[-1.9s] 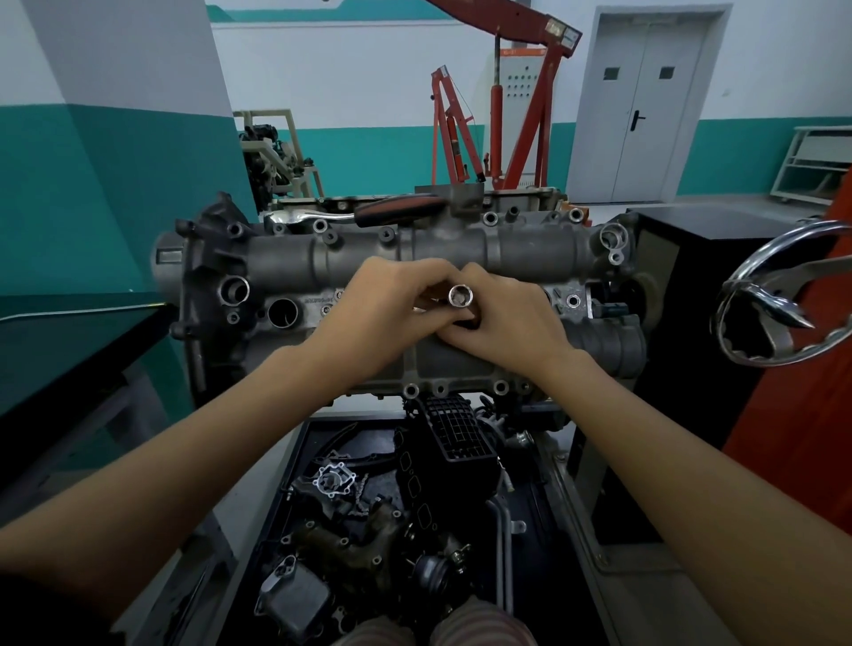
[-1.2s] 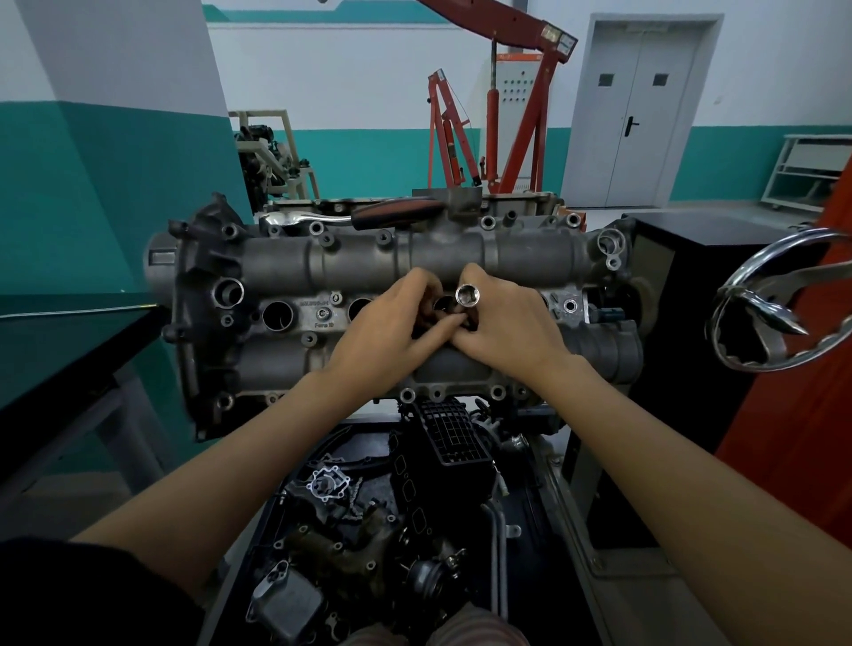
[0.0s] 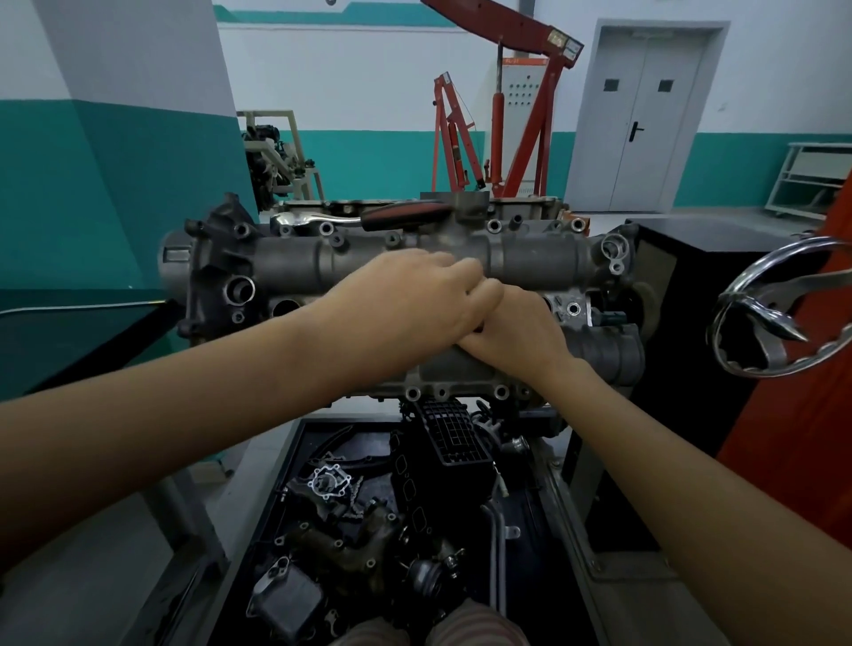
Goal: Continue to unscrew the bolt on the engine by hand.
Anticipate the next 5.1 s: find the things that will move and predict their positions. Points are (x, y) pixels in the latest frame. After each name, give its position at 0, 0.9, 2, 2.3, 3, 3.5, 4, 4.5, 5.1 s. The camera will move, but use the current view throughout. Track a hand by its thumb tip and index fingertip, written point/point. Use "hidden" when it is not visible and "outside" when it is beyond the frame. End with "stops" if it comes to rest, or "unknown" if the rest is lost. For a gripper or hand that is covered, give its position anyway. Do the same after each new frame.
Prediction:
chrome socket extension bar: hidden (476, 303) (468, 301) (477, 297) (472, 283) (461, 287) (467, 292) (473, 292) (467, 297)
left hand: (445, 307)/(469, 290) (505, 311)/(458, 283) (498, 304)/(424, 308) (463, 297)/(437, 292) (488, 290)/(451, 274) (503, 283)/(424, 294) (496, 289)/(426, 300) (503, 294)/(427, 303) (508, 299)/(432, 296)
right hand: (443, 315)/(472, 313) (446, 310)/(476, 328) (447, 322)/(482, 335) (444, 308)/(468, 304) (456, 305)/(490, 329) (440, 309)/(475, 315) (444, 318)/(476, 326) (444, 319)/(485, 326) (443, 311)/(486, 334)

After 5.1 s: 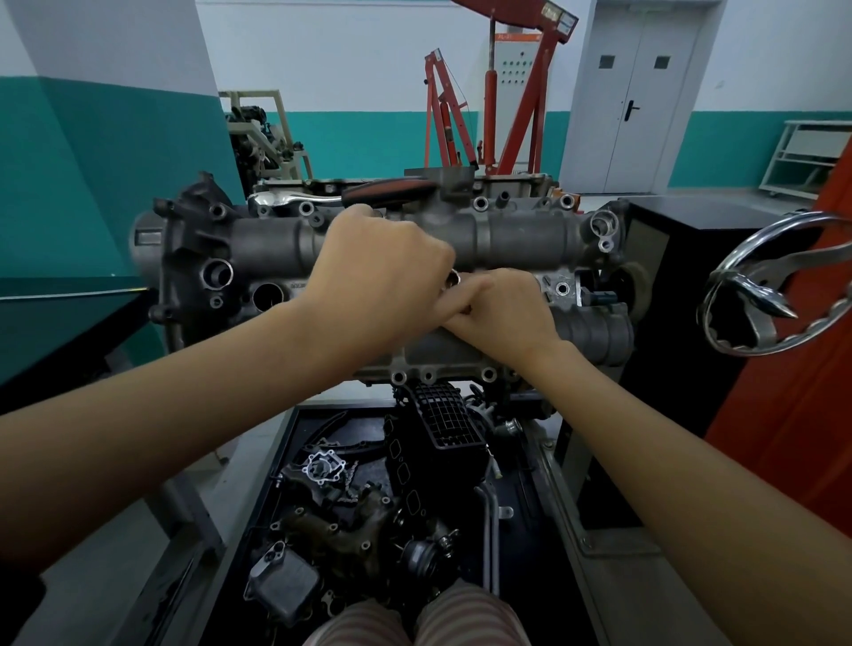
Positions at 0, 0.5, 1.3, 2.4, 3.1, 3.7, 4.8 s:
left hand: (493, 277)/(415, 277) (487, 272)/(411, 278) (481, 275)/(428, 266) (472, 280)/(426, 266) (490, 266)/(434, 260) (486, 266)/(413, 272) (477, 262)/(438, 254)
right hand: (429, 292)/(473, 315) (429, 300)/(468, 309) (438, 286)/(466, 306) (436, 287)/(463, 300) (435, 289)/(467, 303) (433, 285)/(467, 305) (438, 286)/(452, 284)

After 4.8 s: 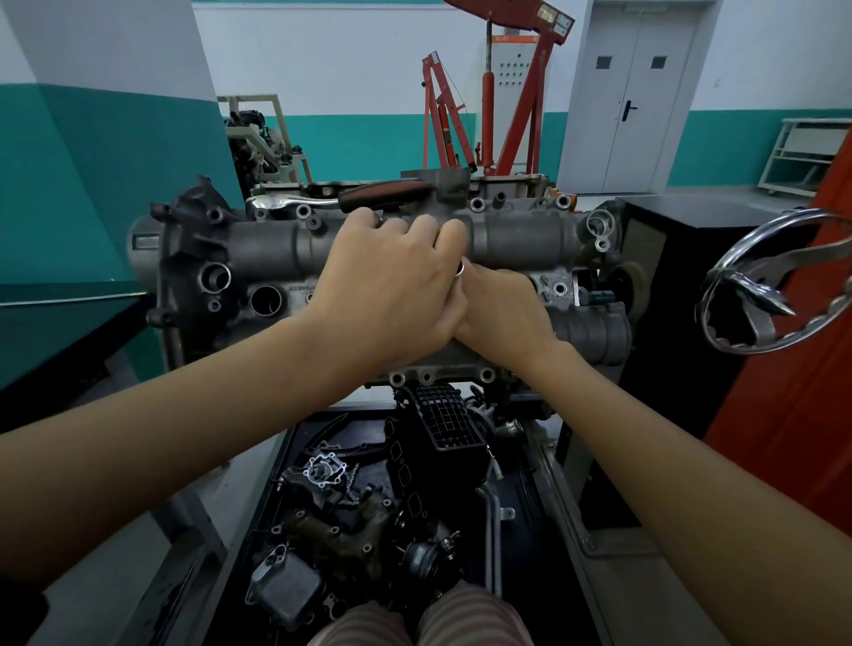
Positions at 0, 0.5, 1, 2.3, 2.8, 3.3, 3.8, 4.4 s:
left hand: (473, 263)/(434, 255) (477, 268)/(436, 263) (476, 273)/(436, 264) (469, 261)/(431, 254) (485, 271)/(437, 252) (482, 279)/(431, 266) (482, 267)/(407, 292) (480, 266)/(421, 271)
right hand: (435, 288)/(450, 285) (434, 289)/(452, 277) (434, 293)/(446, 273) (428, 291)/(453, 284) (435, 284)/(457, 288) (435, 288)/(465, 310) (422, 297)/(460, 290) (423, 296)/(450, 286)

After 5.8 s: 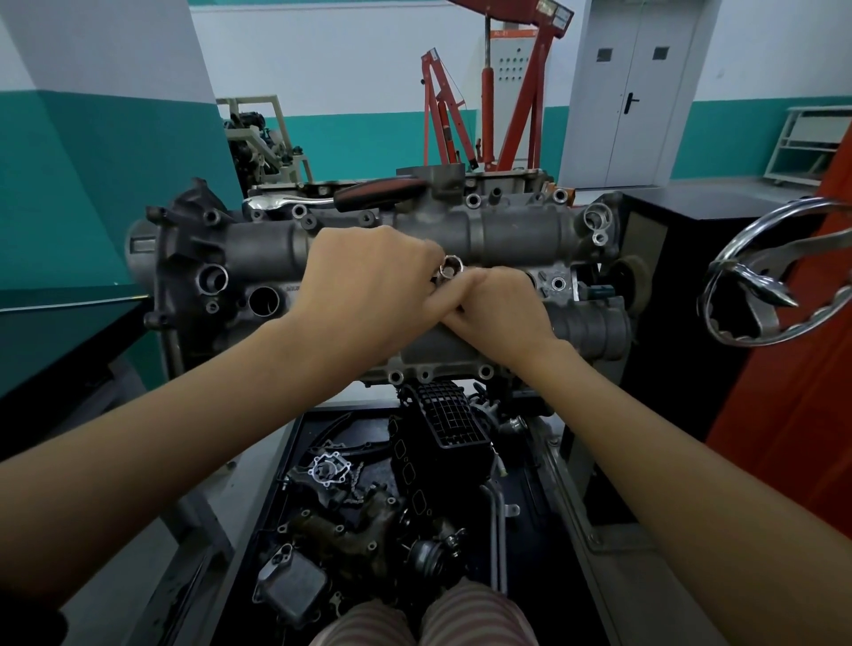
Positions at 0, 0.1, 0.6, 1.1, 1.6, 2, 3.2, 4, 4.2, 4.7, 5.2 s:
left hand: (484, 269)/(407, 282) (479, 262)/(423, 254) (483, 265)/(422, 262) (485, 271)/(416, 269) (484, 270)/(408, 276) (483, 272)/(407, 295) (486, 279)/(411, 280) (472, 275)/(420, 277) (488, 283)/(408, 293) (482, 277)/(407, 283) (444, 297)/(454, 266)
right hand: (426, 292)/(462, 302) (418, 287)/(446, 278) (434, 287)/(461, 304) (431, 287)/(457, 304) (427, 292)/(462, 313) (418, 298)/(455, 290) (432, 291)/(457, 309) (431, 293)/(457, 302) (423, 296)/(450, 287) (431, 299)/(466, 315) (426, 295)/(450, 291)

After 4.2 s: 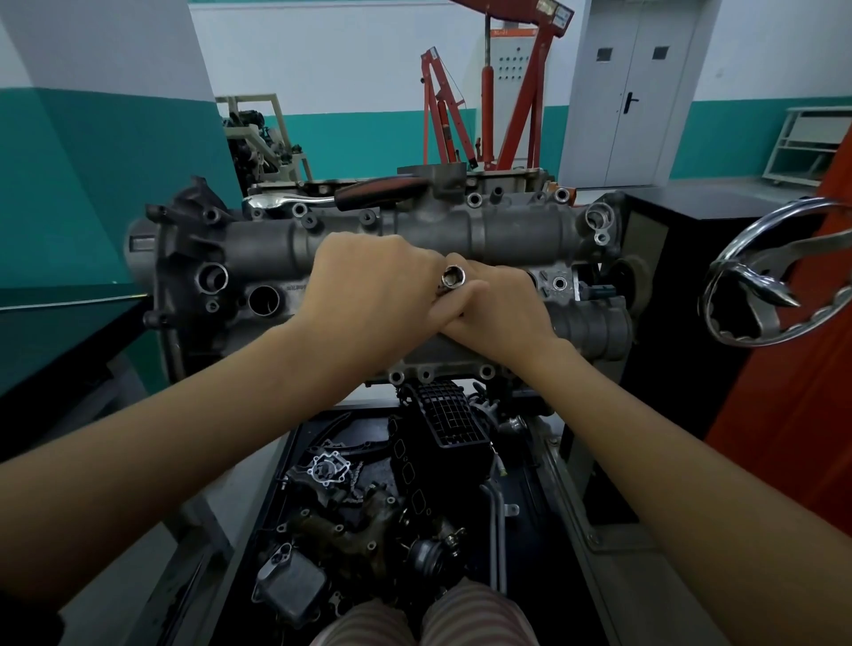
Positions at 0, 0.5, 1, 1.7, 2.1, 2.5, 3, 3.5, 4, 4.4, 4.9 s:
left hand: (490, 282)/(409, 292) (484, 275)/(409, 281) (445, 295)/(456, 265) (461, 251)/(431, 249) (465, 265)/(430, 254) (480, 269)/(409, 269) (490, 269)/(419, 270) (482, 276)/(420, 265) (469, 270)/(426, 262) (472, 266)/(427, 256) (489, 273)/(415, 272)
right hand: (424, 295)/(451, 286) (432, 298)/(467, 314) (427, 294)/(451, 290) (416, 296)/(455, 301) (437, 290)/(444, 271) (432, 284)/(460, 301) (433, 290)/(454, 296) (440, 288)/(459, 305) (434, 286)/(452, 287) (431, 289)/(450, 285) (425, 292)/(456, 290)

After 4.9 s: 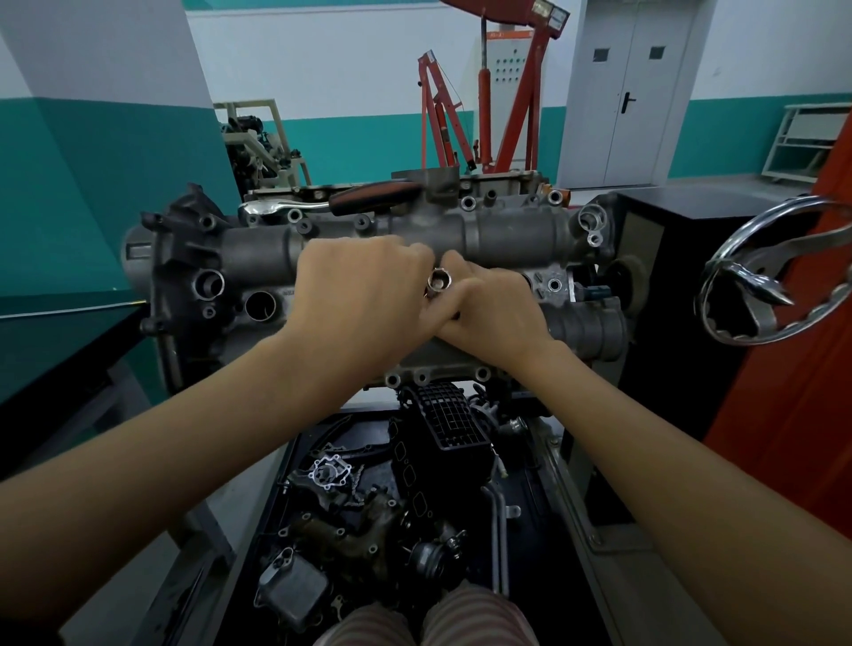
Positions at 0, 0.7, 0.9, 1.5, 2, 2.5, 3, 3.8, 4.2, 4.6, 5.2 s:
chrome socket extension bar: (439, 281) (451, 278) (437, 277) (445, 284) (446, 280) (446, 275) (444, 281) (455, 269) (445, 276) hidden hidden
left hand: (481, 276)/(408, 276) (456, 267)/(422, 264) (475, 264)/(391, 289) (458, 286)/(419, 265) (463, 272)/(426, 264) (466, 271)/(402, 288) (465, 273)/(403, 284) (472, 264)/(425, 260) (473, 262)/(418, 257) (454, 247)/(414, 253) (456, 251)/(427, 243)
right hand: (420, 295)/(451, 293) (425, 292)/(451, 298) (419, 302)/(451, 300) (435, 289)/(460, 315) (420, 295)/(445, 292) (426, 294)/(453, 300) (430, 295)/(462, 315) (421, 291)/(453, 292) (423, 304)/(463, 314) (425, 294)/(447, 293) (420, 291)/(446, 288)

